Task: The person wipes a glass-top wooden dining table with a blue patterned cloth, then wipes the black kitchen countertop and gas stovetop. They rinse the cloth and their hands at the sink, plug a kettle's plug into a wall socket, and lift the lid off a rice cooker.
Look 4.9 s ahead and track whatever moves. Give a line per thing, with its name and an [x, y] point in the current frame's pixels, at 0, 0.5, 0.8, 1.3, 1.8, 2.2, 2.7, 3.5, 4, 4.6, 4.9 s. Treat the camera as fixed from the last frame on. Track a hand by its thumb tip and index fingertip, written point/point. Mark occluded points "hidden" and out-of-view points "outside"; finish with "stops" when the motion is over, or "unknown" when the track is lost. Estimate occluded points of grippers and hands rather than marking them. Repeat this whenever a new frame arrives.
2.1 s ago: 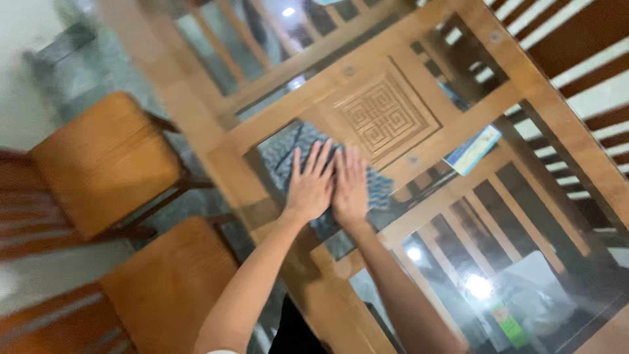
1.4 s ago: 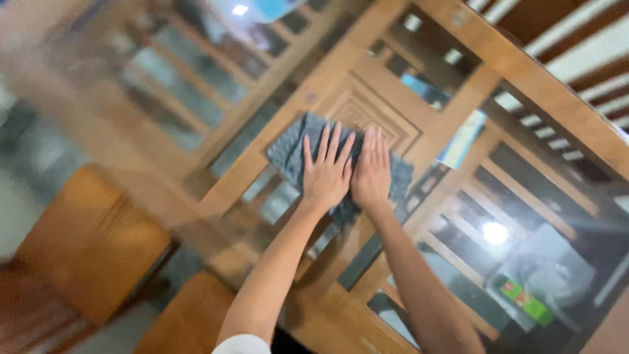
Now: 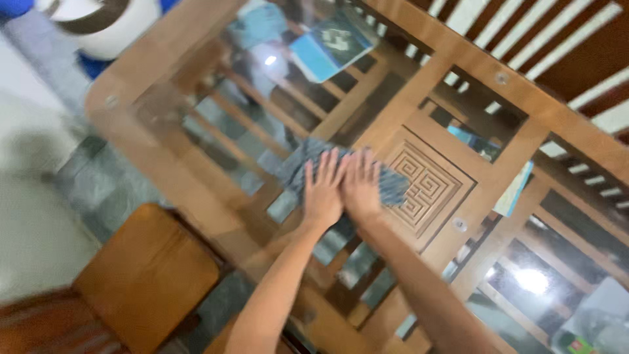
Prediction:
blue zigzag-patterned cloth: [341, 180] [279, 246] [330, 169] [424, 57] [342, 104] [227, 178] [233, 175] [351, 6] [273, 39] [132, 119] [174, 86]
left hand: [342, 184]/[344, 156] [275, 252]/[265, 226] [332, 166]/[329, 139] [425, 58]/[435, 31] [341, 107]/[346, 79] [225, 182]/[218, 156] [238, 174]/[224, 147] [355, 5]/outside [270, 35]/[271, 10] [131, 129]/[123, 100] [176, 85]/[173, 56]
right hand: [345, 179]/[351, 154] [277, 257]/[272, 230] [331, 166]/[335, 141] [428, 57]/[439, 32] [345, 110]/[352, 83] [227, 181]/[223, 154] [239, 176]/[229, 149] [359, 8]/outside [280, 45]/[286, 20] [131, 128]/[128, 100] [184, 92]/[184, 65]

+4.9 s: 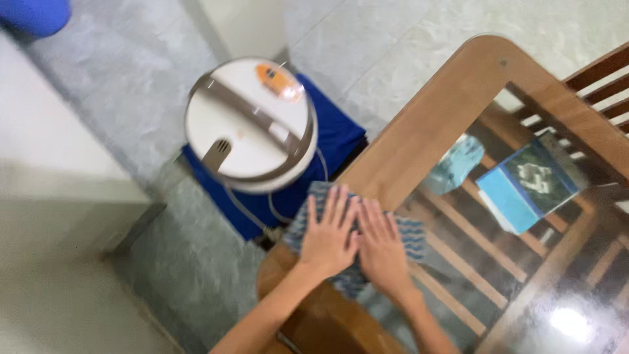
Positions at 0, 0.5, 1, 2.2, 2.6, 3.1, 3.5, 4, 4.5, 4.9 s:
blue zigzag-patterned cloth: [352, 234] [480, 111] [496, 86] [242, 95] outside outside outside outside outside outside
left hand: [355, 234]/[352, 197] [480, 103]/[492, 71] [504, 71]/[509, 44] [205, 91]/[209, 69] outside outside outside outside outside outside
right hand: [358, 237]/[361, 206] [481, 108]/[496, 82] [507, 75]/[520, 49] [255, 111]/[268, 99] outside outside outside outside outside outside

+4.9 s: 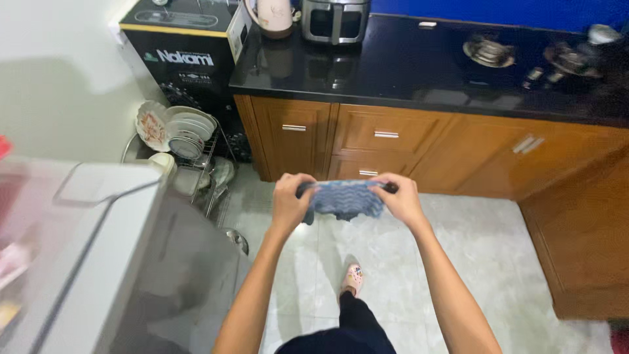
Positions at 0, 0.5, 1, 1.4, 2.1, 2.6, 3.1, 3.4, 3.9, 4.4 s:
blue zigzag-patterned cloth: [343, 198] [311, 99] [280, 79] [273, 89] [269, 68] [265, 90] [275, 87] [329, 89] [280, 72] [332, 87]
left hand: [317, 193]/[312, 187] [288, 90]/[285, 85] [278, 72]/[273, 64] [294, 92]/[277, 79] [292, 72]/[274, 56] [279, 97]/[262, 84] [292, 90]/[278, 74] [339, 111]/[341, 93] [296, 81]/[292, 65] [344, 107]/[348, 87]
right hand: [372, 191]/[374, 184] [333, 99]/[331, 95] [308, 77]/[310, 71] [283, 65]/[304, 58] [275, 41]/[304, 28] [275, 78]/[287, 72] [297, 85]/[299, 84] [337, 81]/[338, 80] [301, 89]/[302, 84] [338, 93]/[341, 87]

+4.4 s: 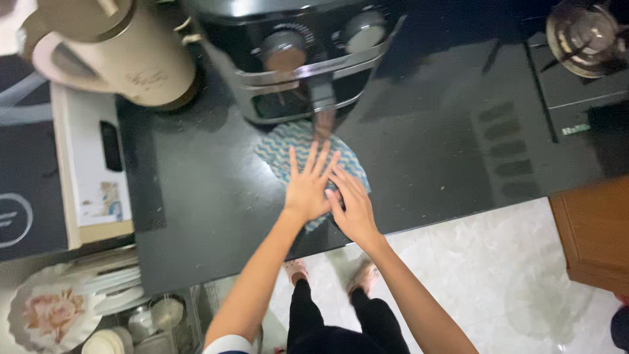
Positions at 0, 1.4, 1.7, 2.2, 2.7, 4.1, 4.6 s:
blue zigzag-patterned cloth: [313, 167] [345, 175] [390, 93] [383, 13] [398, 163] [448, 74] [511, 150]
left hand: [340, 192]/[337, 151] [373, 181]/[363, 154] [415, 92]/[408, 64] [408, 16]/outside [428, 174]/[416, 143] [476, 87]/[473, 49] [530, 168]/[536, 140]
right hand: [330, 192]/[331, 175] [373, 176]/[372, 159] [411, 93]/[415, 68] [404, 21]/outside [417, 169]/[415, 140] [459, 83]/[463, 53] [521, 168]/[532, 142]

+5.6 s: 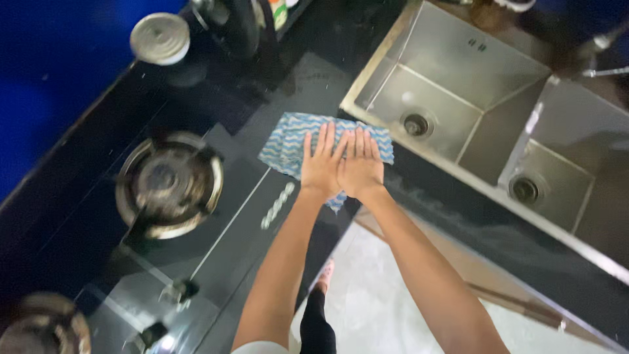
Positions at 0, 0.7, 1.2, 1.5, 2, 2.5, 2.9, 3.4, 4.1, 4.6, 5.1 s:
blue zigzag-patterned cloth: [326, 152] [300, 96] [308, 145] [436, 209] [594, 306] [622, 257] outside [453, 179] [290, 101] [263, 82] [311, 151]
left hand: [344, 161]/[344, 129] [311, 106]/[307, 75] [330, 162]/[329, 127] [451, 249]/[468, 212] [620, 348]/outside outside outside [449, 204]/[446, 172] [295, 124]/[276, 90] [279, 99]/[256, 72] [322, 174]/[301, 147]
right hand: [341, 159]/[353, 131] [307, 105]/[311, 78] [325, 164]/[334, 136] [450, 248]/[468, 223] outside outside/[616, 287] outside [451, 209]/[456, 175] [294, 121]/[282, 92] [282, 100]/[265, 76] [322, 174]/[308, 145]

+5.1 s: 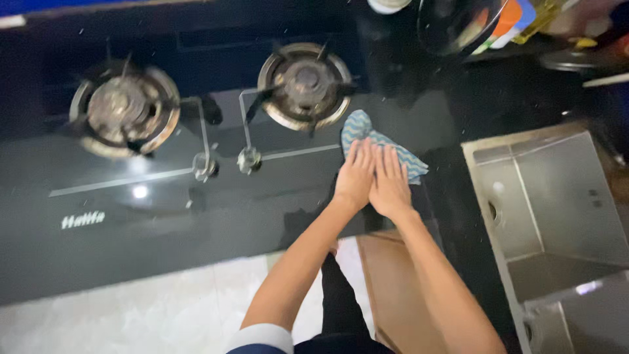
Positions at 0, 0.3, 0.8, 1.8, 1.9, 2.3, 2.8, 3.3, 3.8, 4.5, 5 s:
blue zigzag-patterned cloth: [379, 152] [304, 165] [359, 139] [148, 214] [138, 212] [110, 158] [126, 173] [111, 150] [149, 207] [84, 200] [209, 162]
left hand: [371, 175]/[376, 144] [300, 194]/[290, 157] [361, 161]/[358, 126] [157, 225]/[127, 203] [152, 211]/[119, 192] [129, 140]/[85, 122] [139, 158]/[94, 148] [131, 141]/[92, 120] [169, 216]/[158, 177] [98, 204]/[83, 165] [216, 158]/[234, 138]
right hand: [371, 176]/[381, 147] [297, 195]/[300, 157] [357, 160]/[367, 126] [165, 232]/[166, 198] [161, 229]/[158, 197] [164, 187]/[161, 161] [141, 183]/[137, 172] [147, 176]/[144, 166] [158, 189]/[154, 180] [173, 193]/[170, 184] [215, 160]/[213, 151]

